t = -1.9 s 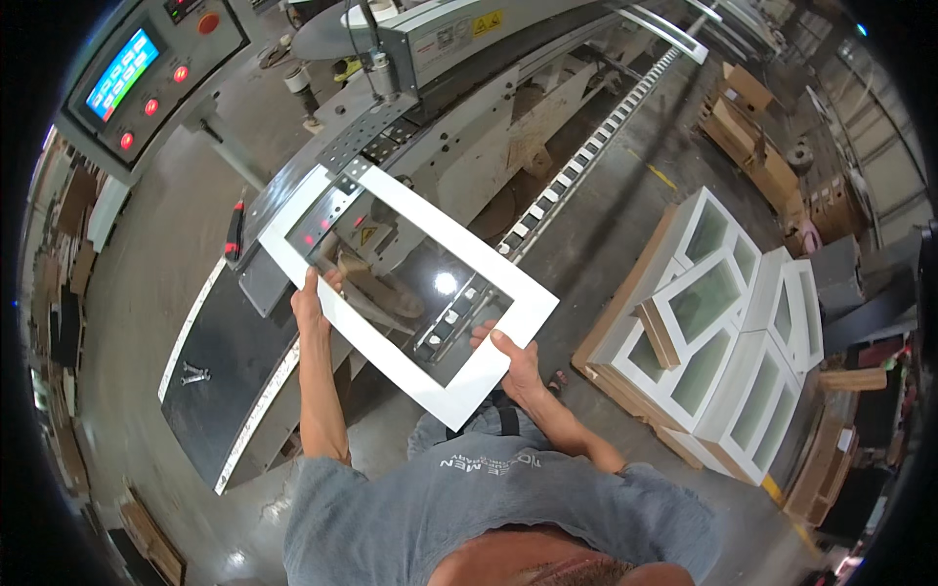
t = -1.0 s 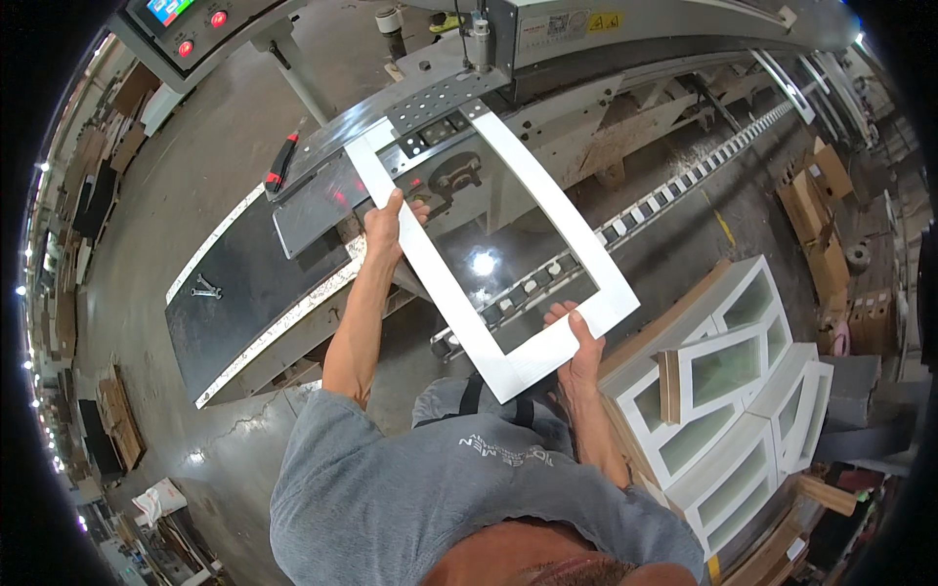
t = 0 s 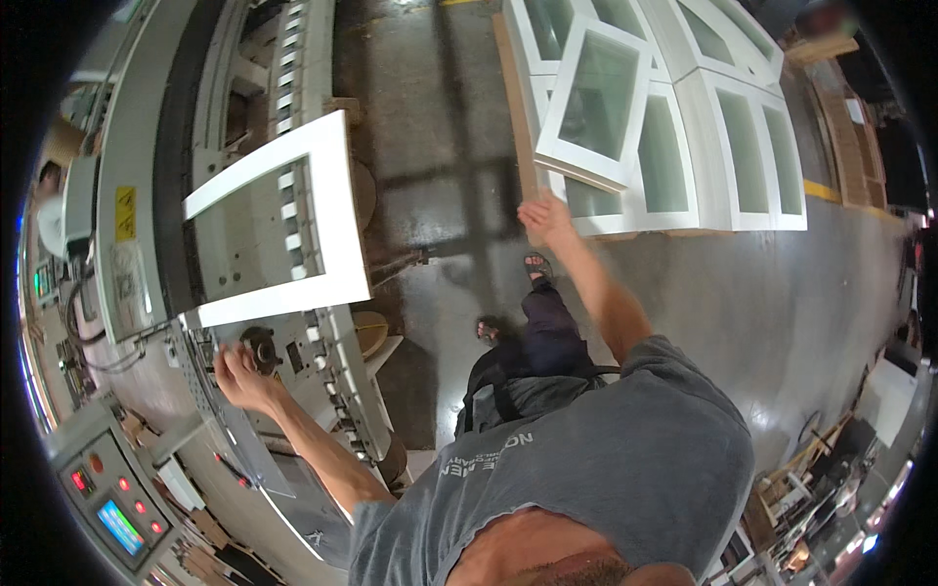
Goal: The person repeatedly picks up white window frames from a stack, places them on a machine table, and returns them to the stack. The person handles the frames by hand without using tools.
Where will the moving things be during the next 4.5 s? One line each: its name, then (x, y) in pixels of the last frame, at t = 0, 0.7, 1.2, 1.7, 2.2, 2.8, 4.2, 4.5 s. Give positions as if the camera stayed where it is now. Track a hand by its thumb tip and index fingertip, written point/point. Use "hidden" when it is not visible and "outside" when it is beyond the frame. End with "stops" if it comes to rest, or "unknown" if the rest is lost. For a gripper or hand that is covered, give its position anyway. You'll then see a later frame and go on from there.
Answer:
white window frame with glass: (596, 97) (598, 93) (619, 117) (631, 161) (388, 396) (321, 452) (310, 424) (310, 423)
left hand: (226, 354)/(227, 348) (451, 339)/(453, 337) (483, 288)/(487, 289) (512, 207)/(521, 197) (357, 448)/(359, 437) (298, 455)/(302, 446) (289, 447)/(294, 438) (289, 449)/(294, 439)
right hand: (543, 186)/(532, 201) (595, 159)/(590, 163) (632, 197)/(627, 188) (730, 283)/(712, 243) (602, 389)/(572, 343) (424, 443)/(407, 408) (401, 402)/(397, 388) (399, 403)/(396, 389)

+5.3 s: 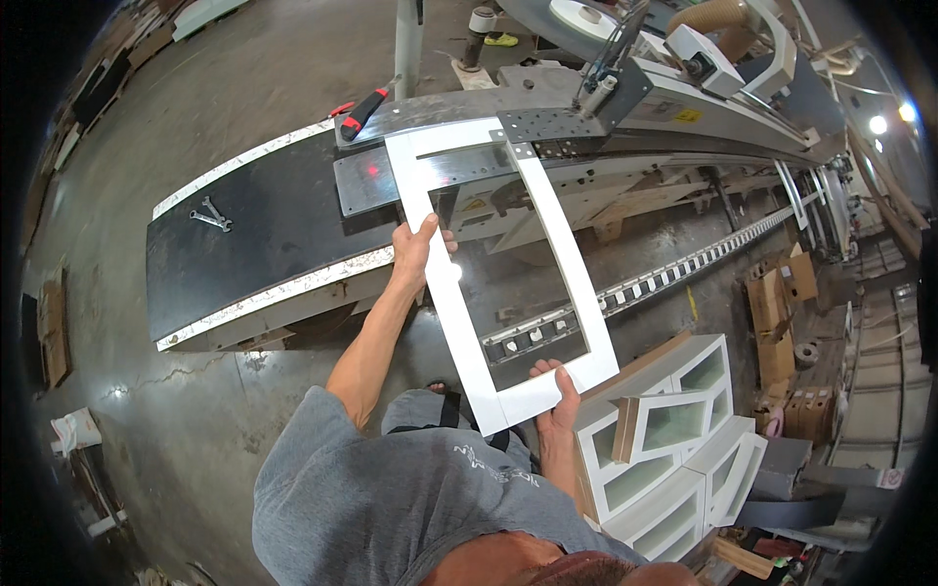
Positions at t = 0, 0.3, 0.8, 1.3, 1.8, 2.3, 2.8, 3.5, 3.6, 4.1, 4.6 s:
white window frame with glass: (503, 267) (505, 264) (563, 255) (628, 255) (785, 227) stops
white window frame with glass: (673, 426) (673, 426) (673, 426) (673, 426) (674, 421) (672, 422) (663, 434) (692, 463) (691, 457) (599, 376) (525, 316)
left hand: (435, 217)/(437, 225) (440, 215)/(441, 224) (509, 197)/(509, 205) (562, 179)/(557, 188) (584, 370)/(578, 371) (556, 394)/(552, 393) (551, 401)/(547, 400) (648, 397)/(641, 398) (673, 395)/(663, 400) (563, 354)/(554, 346) (453, 268)/(453, 267)
right hand: (561, 370)/(551, 363) (565, 369)/(554, 361) (620, 340)/(610, 334) (668, 330)/(654, 316) (630, 435)/(606, 434) (633, 434)/(621, 431) (611, 459)/(607, 454) (655, 533)/(658, 518) (652, 543)/(656, 526) (627, 491)/(628, 466) (575, 419)/(571, 397)

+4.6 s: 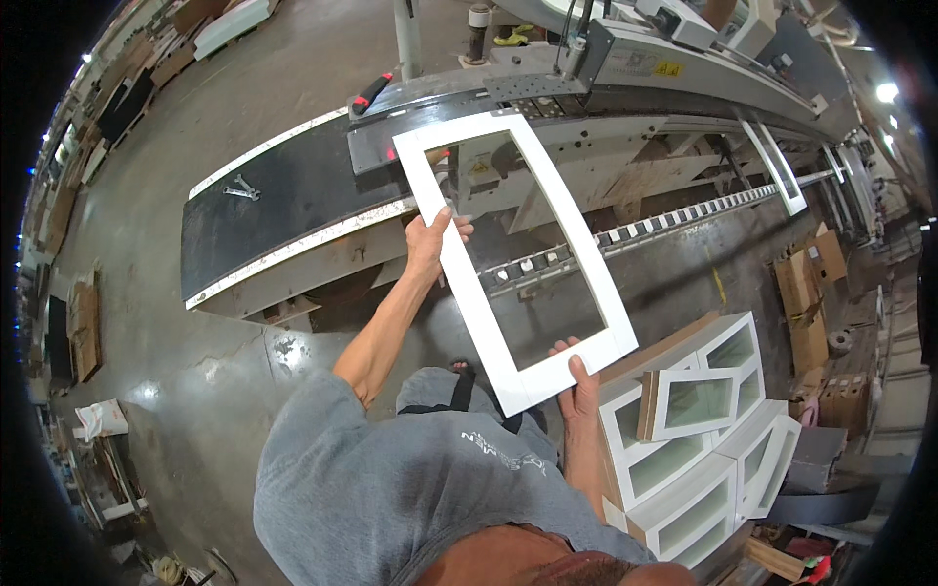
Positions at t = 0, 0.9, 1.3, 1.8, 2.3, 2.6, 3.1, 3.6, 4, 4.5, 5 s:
white window frame with glass: (516, 252) (504, 206) (502, 205) (500, 205) (506, 205) (528, 201) (559, 199) (586, 201) (626, 200) (767, 165) (767, 165)
left hand: (448, 211)/(450, 214) (433, 172)/(436, 178) (435, 170)/(438, 177) (437, 172)/(441, 179) (445, 168)/(449, 177) (469, 161)/(472, 169) (503, 154)/(503, 163) (530, 148)/(531, 156) (564, 142)/(554, 150) (561, 340)/(551, 349) (548, 358)/(545, 359)
right hand: (574, 359)/(572, 341) (553, 303)/(547, 298) (553, 303)/(547, 297) (556, 305)/(551, 301) (564, 305)/(558, 300) (590, 296)/(583, 293) (619, 284)/(610, 282) (643, 274)/(634, 272) (682, 296)/(667, 286) (644, 423)/(623, 423) (647, 417)/(638, 416)

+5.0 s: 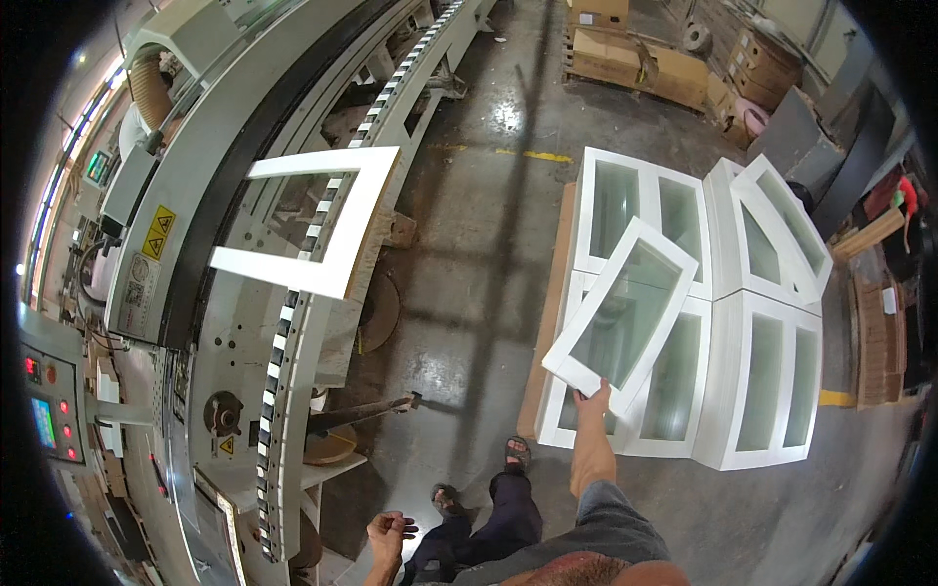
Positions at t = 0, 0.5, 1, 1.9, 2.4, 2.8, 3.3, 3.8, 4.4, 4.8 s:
white window frame with glass: (626, 314) (626, 345) (602, 418) (245, 543) (224, 524) (225, 522) (227, 517) (231, 515) stops
left hand: (398, 517)/(401, 516) (411, 513)/(416, 514) (411, 492)/(423, 473) (231, 536)/(240, 528) (223, 516)/(232, 509) stops
right hand: (605, 377)/(599, 380) (632, 420)/(625, 415) (665, 535)/(663, 500) (335, 581)/(334, 549) (308, 549)/(309, 528) (314, 555)/(315, 538) stops

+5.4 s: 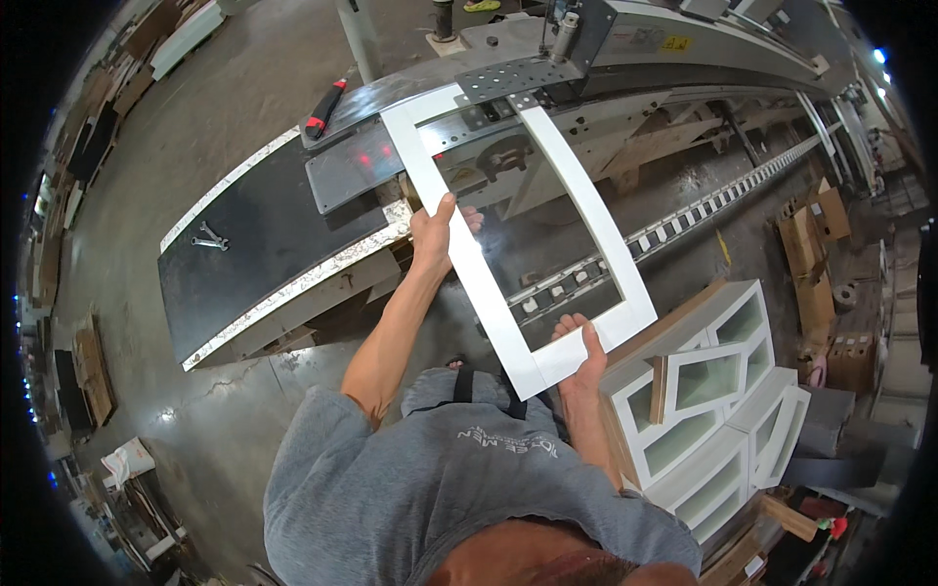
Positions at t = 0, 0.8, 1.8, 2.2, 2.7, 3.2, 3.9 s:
white window frame with glass: (519, 227) (625, 191) (794, 154) stops
white window frame with glass: (703, 382) (703, 382) (707, 378) (700, 389) (716, 401) (729, 412) (536, 315)
left hand: (451, 195)/(457, 202) (547, 135)/(543, 144) (528, 376)/(528, 376) (545, 368)/(544, 372) (571, 361)/(571, 362) (694, 359)/(687, 361) (467, 309)/(466, 306)
right hand: (592, 325)/(575, 316) (680, 284)/(662, 272) (665, 388)/(656, 388) (652, 411)/(649, 405) (690, 430)/(688, 428) (679, 510)/(687, 488) (609, 449)/(608, 415)

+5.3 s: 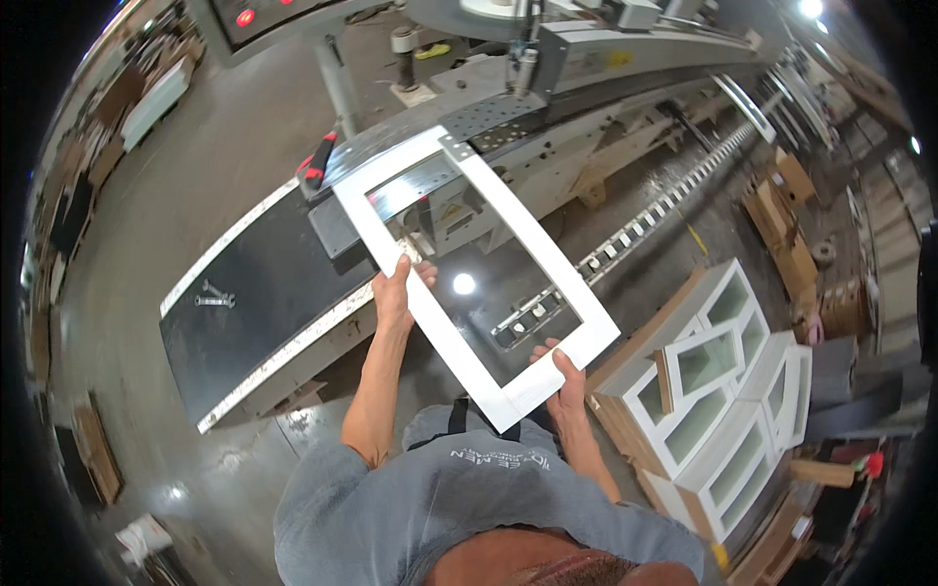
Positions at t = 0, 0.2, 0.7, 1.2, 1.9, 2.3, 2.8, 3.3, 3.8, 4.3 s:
white window frame with glass: (473, 267) (479, 264) (495, 259) (528, 242) (568, 202) (728, 165) stops
white window frame with glass: (703, 363) (703, 363) (703, 363) (703, 363) (703, 363) (703, 363) (701, 361) (708, 374) (729, 394) (674, 347)
left hand: (406, 257)/(412, 259) (410, 256)/(416, 259) (429, 243)/(432, 248) (474, 213)/(475, 221) (519, 168)/(517, 174) (596, 332)/(593, 335) (574, 368)/(571, 369) (583, 366)/(579, 367) (640, 355)/(635, 354) (626, 339)/(620, 336)
right hand: (558, 355)/(550, 344) (562, 352)/(554, 342) (579, 338)/(570, 329) (615, 306)/(605, 299) (664, 284)/(643, 278) (670, 384)/(646, 391) (666, 384)/(656, 386) (671, 412)/(667, 409) (709, 464)/(710, 453) (691, 462)/(688, 435)

